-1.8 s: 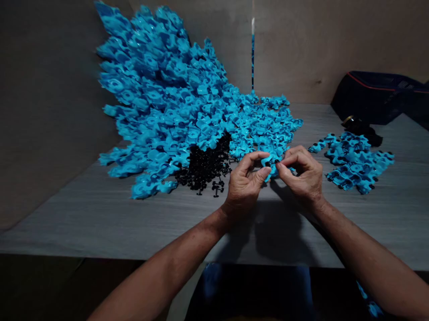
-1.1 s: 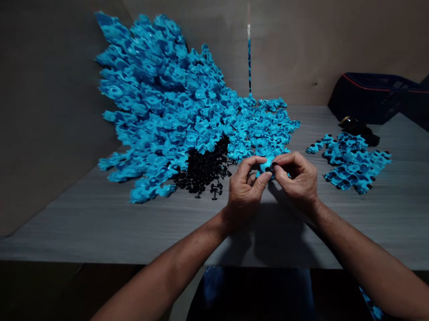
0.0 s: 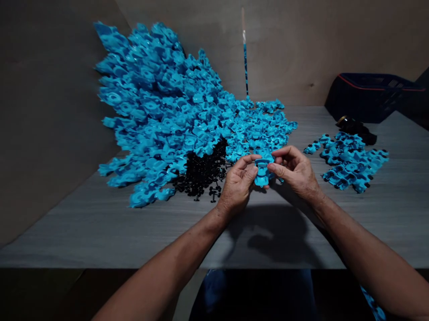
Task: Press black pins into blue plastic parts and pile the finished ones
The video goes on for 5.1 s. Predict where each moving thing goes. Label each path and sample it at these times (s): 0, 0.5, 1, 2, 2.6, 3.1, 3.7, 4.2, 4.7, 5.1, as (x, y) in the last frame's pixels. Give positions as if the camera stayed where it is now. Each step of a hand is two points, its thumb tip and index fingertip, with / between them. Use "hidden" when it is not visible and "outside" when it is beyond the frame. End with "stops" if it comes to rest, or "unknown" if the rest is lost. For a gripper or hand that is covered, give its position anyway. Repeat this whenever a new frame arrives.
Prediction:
blue plastic part: (262, 172) (262, 175) (260, 175) (204, 149) (228, 157) (249, 164) (255, 162) (258, 162) (256, 169) (256, 170)
left hand: (262, 166)/(261, 159) (260, 165)/(262, 162) (264, 167)/(261, 163) (202, 149)/(202, 145) (231, 154)/(224, 151) (256, 163)/(248, 159) (262, 169)/(256, 157) (258, 169)/(264, 157) (260, 165)/(265, 159) (258, 164)/(263, 158)
right hand: (266, 166)/(271, 158) (263, 169)/(265, 164) (262, 168)/(263, 164) (241, 183)/(240, 190) (260, 168)/(262, 169) (260, 170)/(258, 170) (259, 169)/(264, 160) (260, 170)/(263, 156) (257, 171)/(261, 165) (255, 169)/(262, 167)

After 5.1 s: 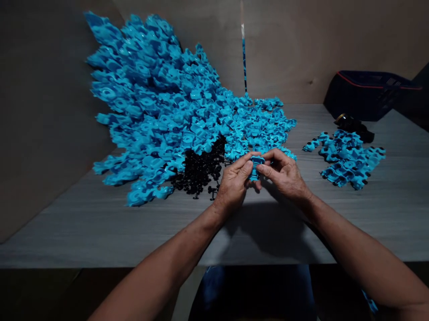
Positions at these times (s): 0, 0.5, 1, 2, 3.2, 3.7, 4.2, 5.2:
blue plastic part: hidden hidden hidden hidden (245, 159) (258, 168) (264, 171) (267, 171)
black pin: hidden hidden hidden hidden (271, 163) (266, 168) stops
left hand: (258, 161)/(262, 156) (245, 150)/(261, 149) (228, 145)/(229, 144) (249, 163)/(253, 162) (250, 162)/(244, 150) (265, 170)/(257, 161) (274, 173)/(268, 159) (274, 178)/(270, 163)
right hand: (255, 166)/(262, 165) (261, 167)/(258, 159) (340, 125)/(347, 111) (294, 150)/(288, 149) (276, 168)/(274, 170) (270, 170)/(269, 171) (269, 171)/(269, 174) (273, 170)/(275, 176)

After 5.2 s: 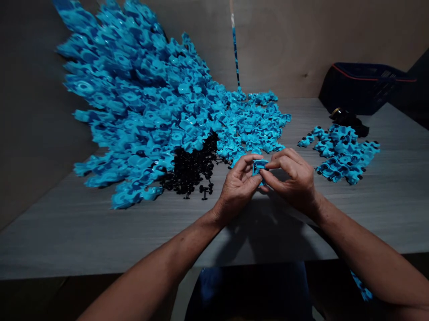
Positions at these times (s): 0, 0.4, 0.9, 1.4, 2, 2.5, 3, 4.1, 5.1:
blue plastic part: (259, 169) (256, 169) (256, 169) (254, 172) (254, 167) (214, 151) (202, 145) (246, 163) (256, 168)
black pin: hidden hidden hidden hidden hidden hidden (254, 167) (266, 166) (263, 167)
left hand: (267, 176)/(263, 161) (259, 165)/(260, 159) (258, 165)/(258, 159) (257, 163)/(258, 161) (260, 163)/(258, 154) (226, 150)/(216, 143) (213, 148)/(201, 141) (251, 168)/(247, 152) (263, 169)/(259, 156)
right hand: (265, 167)/(268, 174) (262, 172)/(264, 171) (261, 168)/(259, 166) (258, 169)/(259, 170) (264, 160)/(259, 158) (263, 164)/(262, 163) (255, 172)/(251, 170) (268, 166)/(264, 163) (267, 168)/(262, 171)

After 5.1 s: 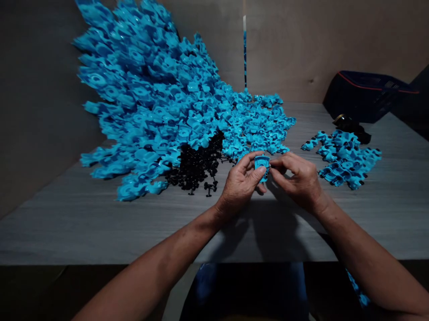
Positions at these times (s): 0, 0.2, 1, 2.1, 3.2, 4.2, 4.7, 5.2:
blue plastic part: (262, 168) (261, 167) (264, 167) (265, 166) (264, 167) (265, 168) (265, 168) (288, 153)
left hand: (269, 169)/(265, 156) (265, 166)/(263, 154) (272, 174)/(269, 153) (273, 177)/(271, 155) (264, 169)/(270, 158) (269, 168)/(265, 153) (268, 168)/(267, 155) (259, 160)/(258, 148)
right hand: (273, 168)/(268, 171) (270, 168)/(266, 169) (269, 169)/(266, 170) (271, 170)/(270, 179) (268, 172)/(266, 162) (266, 167)/(264, 157) (270, 167)/(266, 158) (292, 148)/(291, 146)

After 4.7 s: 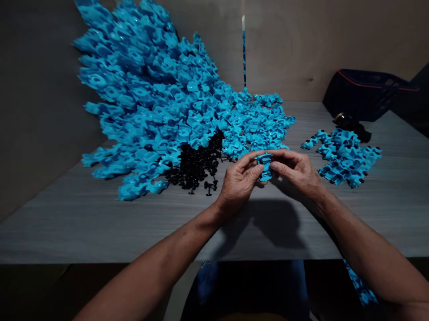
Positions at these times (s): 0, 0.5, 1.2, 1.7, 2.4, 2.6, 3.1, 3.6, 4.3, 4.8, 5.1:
blue plastic part: (265, 167) (288, 152) hidden hidden hidden hidden hidden hidden hidden hidden hidden
blue plastic part: hidden hidden (259, 155) (259, 155) (259, 155) (259, 155) (259, 155) (255, 158) (249, 163) (255, 165) (261, 166)
black pin: hidden hidden hidden hidden (244, 201) (244, 201) (263, 182) hidden hidden hidden hidden
black pin: hidden hidden hidden hidden hidden hidden hidden (268, 167) (267, 170) (258, 164) (261, 164)
left hand: (267, 167)/(267, 154) (258, 159)/(258, 147) (197, 132)/(198, 128) (229, 144)/(229, 138) (249, 164)/(253, 160) (242, 159)/(249, 156) (248, 164)/(249, 157) (258, 153)/(262, 150) (251, 160)/(246, 154) (261, 163)/(255, 151) (268, 167)/(262, 156)
right hand: (269, 165)/(266, 156) (292, 147)/(291, 145) (223, 182)/(217, 165) (227, 174)/(226, 173) (273, 165)/(263, 164) (245, 203)/(244, 193) (266, 180)/(261, 185) (270, 168)/(268, 169) (270, 172)/(270, 174) (265, 164)/(266, 167) (265, 167)/(263, 170)

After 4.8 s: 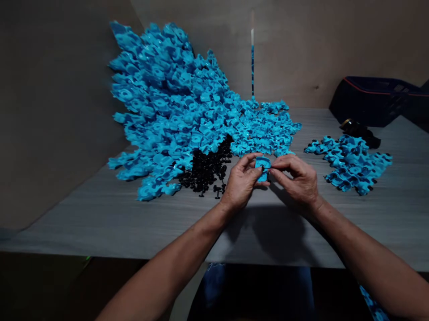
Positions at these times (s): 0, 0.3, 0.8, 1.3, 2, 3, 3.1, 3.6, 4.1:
left hand: (268, 168)/(262, 156) (275, 172)/(269, 161) (272, 171)/(271, 159) (268, 164)/(268, 159) (268, 167)/(270, 159) (269, 167)/(270, 159) (270, 167)/(270, 159) (268, 169)/(270, 163) (267, 167)/(268, 159)
right hand: (272, 169)/(273, 172) (272, 172)/(269, 175) (275, 172)/(270, 175) (268, 172)/(270, 155) (273, 167)/(269, 162) (276, 168)/(278, 176) (276, 168)/(279, 175) (271, 173)/(271, 165) (271, 169)/(272, 162)

